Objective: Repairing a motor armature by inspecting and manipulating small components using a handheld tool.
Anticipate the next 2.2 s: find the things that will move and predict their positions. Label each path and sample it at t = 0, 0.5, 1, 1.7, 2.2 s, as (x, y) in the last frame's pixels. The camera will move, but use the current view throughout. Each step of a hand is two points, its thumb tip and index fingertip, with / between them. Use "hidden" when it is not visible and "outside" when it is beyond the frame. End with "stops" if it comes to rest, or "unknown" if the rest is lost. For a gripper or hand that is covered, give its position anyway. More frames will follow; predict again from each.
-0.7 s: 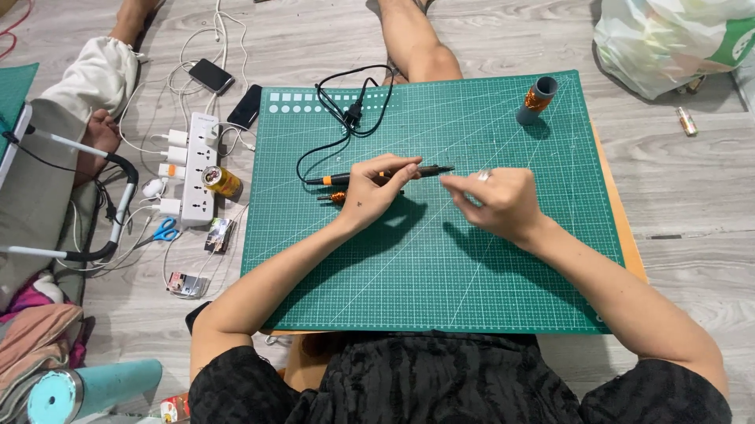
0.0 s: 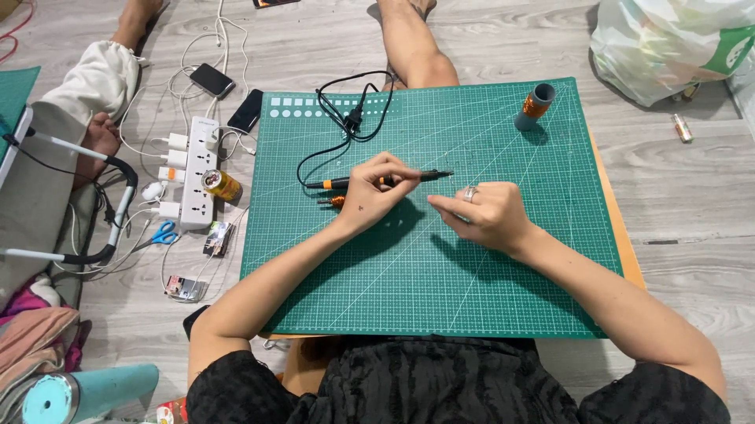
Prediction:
thin copper wire: (423, 188) (449, 171) (421, 203) (460, 155) (444, 167)
left hand: (416, 177)/(420, 169) (423, 186)/(426, 183) (422, 192)/(422, 186) (426, 185)/(429, 177) (418, 175)/(423, 173)
right hand: (442, 197)/(435, 199) (471, 164)/(464, 161) (438, 215)/(427, 217) (496, 139)/(489, 133) (471, 163)/(467, 166)

